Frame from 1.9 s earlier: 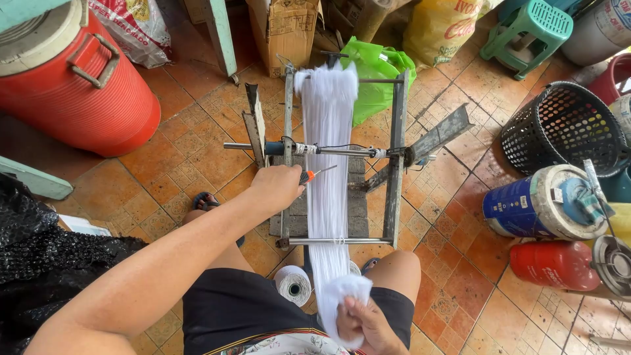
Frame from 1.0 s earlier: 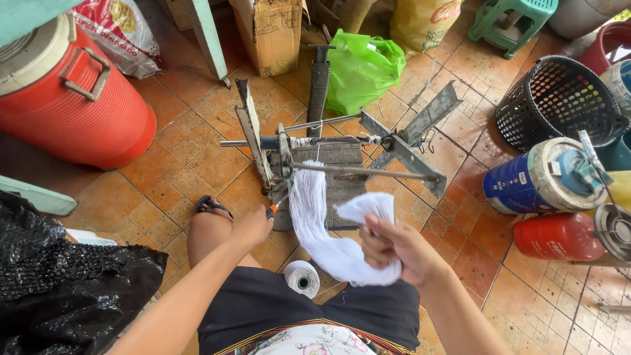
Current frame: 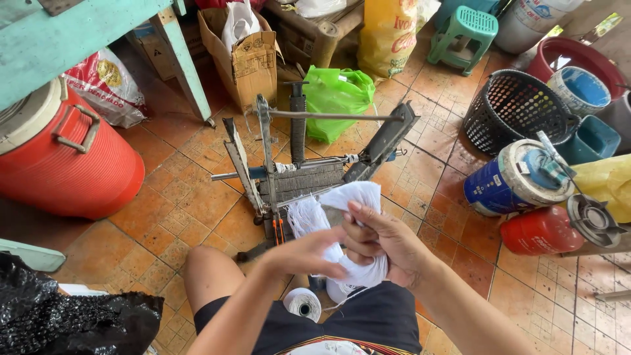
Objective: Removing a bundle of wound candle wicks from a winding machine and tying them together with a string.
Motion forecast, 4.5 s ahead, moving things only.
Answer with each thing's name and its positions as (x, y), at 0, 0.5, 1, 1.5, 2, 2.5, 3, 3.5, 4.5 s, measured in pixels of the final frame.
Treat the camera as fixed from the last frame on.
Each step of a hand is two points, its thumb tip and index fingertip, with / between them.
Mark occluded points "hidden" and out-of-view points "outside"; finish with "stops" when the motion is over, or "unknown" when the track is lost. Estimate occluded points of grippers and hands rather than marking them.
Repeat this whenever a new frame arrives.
bundle of white candle wicks: (350, 251) (433, 210) (372, 210) (393, 187) (405, 179) (367, 212) (404, 187) (427, 204) (416, 210)
left hand: (345, 276)/(363, 253) (354, 298)/(349, 294) (342, 295)/(341, 239) (327, 252)/(331, 246) (370, 248)/(378, 235) (324, 284)/(332, 269) (368, 252)/(366, 259) unknown
right hand: (352, 207)/(351, 226) (484, 112)/(480, 134) (387, 125)/(389, 151) (456, 77)/(440, 103) (473, 55)/(455, 78) (409, 136)/(408, 166) (465, 106)/(454, 143) (460, 93)/(461, 144) (442, 118)/(443, 153)

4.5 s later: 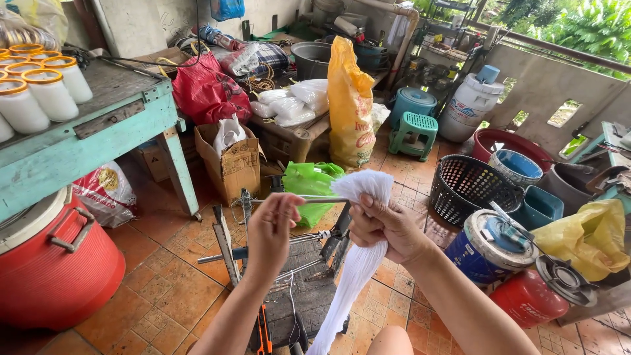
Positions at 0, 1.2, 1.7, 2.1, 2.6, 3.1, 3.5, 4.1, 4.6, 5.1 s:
bundle of white candle wicks: (357, 264) (329, 234) (339, 253) (343, 260) (354, 259) (356, 237) (351, 221) (369, 204) (386, 179) (365, 173)
left hand: (291, 201)/(303, 208) (333, 245)/(327, 212) (349, 248)/(350, 219) (359, 258)/(363, 231) (354, 259)/(373, 237) (357, 239)/(380, 218) (358, 224)/(356, 187) (377, 247)/(368, 207) (333, 310)/(329, 310) (345, 283)/(334, 300)
right hand: (363, 197)/(368, 221) (390, 249)/(397, 252) (333, 293)/(332, 297) (332, 303)/(332, 305) (326, 319)/(325, 322) (356, 254)/(365, 195) (363, 216)/(365, 173) (399, 176)/(398, 155) (429, 139)/(430, 124) (407, 129)/(407, 116)

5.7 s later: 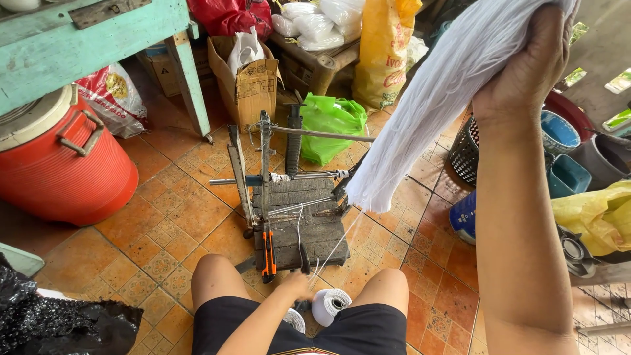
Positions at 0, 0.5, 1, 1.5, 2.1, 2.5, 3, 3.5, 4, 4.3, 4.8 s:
bundle of white candle wicks: (444, 84) (430, 91) (407, 106) (407, 103) (407, 107) (402, 112) (361, 155) (377, 206) (383, 210) (386, 212) (391, 214)
left hand: (316, 289)/(308, 273) (356, 219)/(357, 233) (356, 237)/(350, 220) (336, 219)/(344, 210) (334, 222)/(339, 217) (329, 212)/(327, 201) (388, 180)/(368, 137) (402, 181)/(392, 169) (332, 219)/(361, 247) (326, 236)/(334, 265) (329, 255)/(331, 278)
right hand: (535, 2)/(536, 18) (500, 23)/outside (457, 54)/(461, 36) (458, 57)/(463, 40) (459, 60)/(463, 44) (452, 59)/(453, 48) (385, 122)/(385, 97) (333, 250)/(332, 231) (392, 187)/(390, 192) (400, 188)/(395, 192) (434, 199)/(425, 202)

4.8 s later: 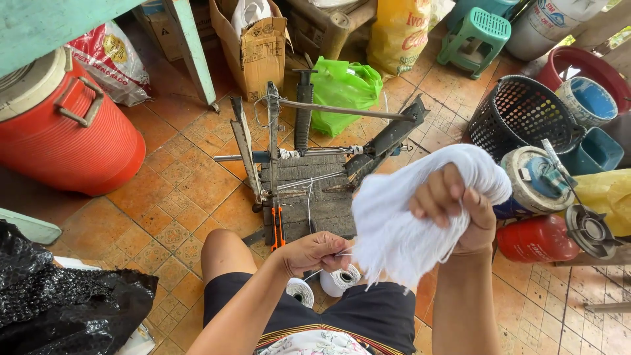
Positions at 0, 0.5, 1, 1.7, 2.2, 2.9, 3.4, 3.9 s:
bundle of white candle wicks: (419, 207) (423, 208) (418, 205) (410, 188) (419, 197) (422, 213) (422, 221) (367, 237)
orange and black utility knife: (278, 228) (278, 228) (276, 213) (312, 261) (354, 248) (357, 250) (359, 241) (347, 228)
left hand: (343, 242)/(344, 266) (331, 228)/(336, 232) (290, 229)/(270, 214) (335, 261)/(337, 251) (370, 239)/(369, 208) (365, 243)/(365, 217) (370, 229)/(362, 191) (361, 225)/(371, 205)
right hand: (473, 193)/(461, 196) (449, 179)/(445, 181) (444, 176)/(440, 178) (433, 156)/(433, 162) (449, 166)/(448, 171) (458, 197)/(453, 201) (458, 201)/(455, 202) (372, 234)/(366, 226)

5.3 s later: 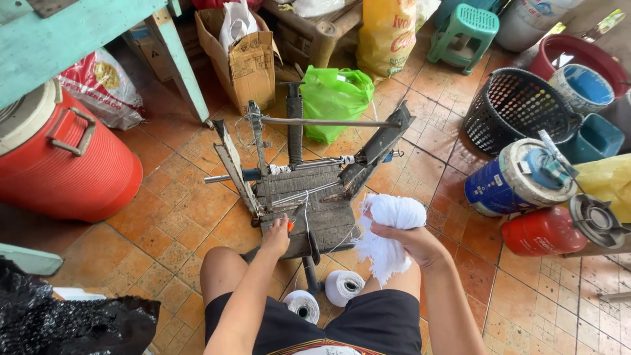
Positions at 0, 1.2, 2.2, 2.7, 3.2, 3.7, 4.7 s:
bundle of white candle wicks: (390, 229) (403, 196) (403, 189) (399, 212) (343, 236) (349, 213) (343, 189)
orange and black utility knife: (283, 230) (271, 247) stops
left hand: (290, 238)/(285, 216) (354, 206)/(351, 205) (364, 228)/(354, 210) (328, 227)/(336, 223) (310, 196)/(354, 194) (377, 224)/(385, 200) (370, 206)/(367, 166)
right hand: (371, 228)/(369, 209) (416, 161)/(411, 174) (426, 145)/(428, 158) (393, 192)/(403, 202) (340, 288)/(350, 291) (343, 275)/(337, 239) (366, 175)/(357, 132)

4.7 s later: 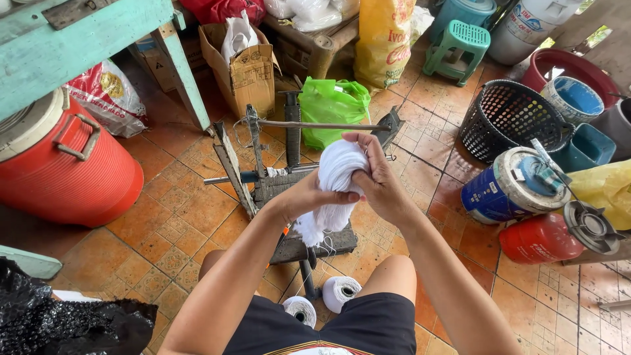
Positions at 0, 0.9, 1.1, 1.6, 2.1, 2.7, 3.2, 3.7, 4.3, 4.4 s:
bundle of white candle wicks: (335, 187) (332, 176) (335, 179) (328, 143) (327, 138) (336, 171) (336, 189) (342, 180) (351, 175) (353, 176)
left hand: (361, 203)/(359, 167) (362, 149)/(360, 155) (361, 151)/(360, 156) (360, 126)/(361, 137) (358, 119)/(359, 123) (367, 162)/(368, 154) (362, 199)/(364, 195) (345, 171)/(346, 161) (367, 181)/(357, 162) (362, 186)/(356, 172)
right hand: (357, 174)/(347, 134) (313, 244)/(316, 219) (317, 248)/(317, 232) (323, 255)/(315, 268) (334, 273)/(333, 277) (381, 159)/(385, 140) (352, 164)/(357, 124) (359, 159)/(351, 135) (367, 170)/(361, 153) (366, 173)/(360, 158)

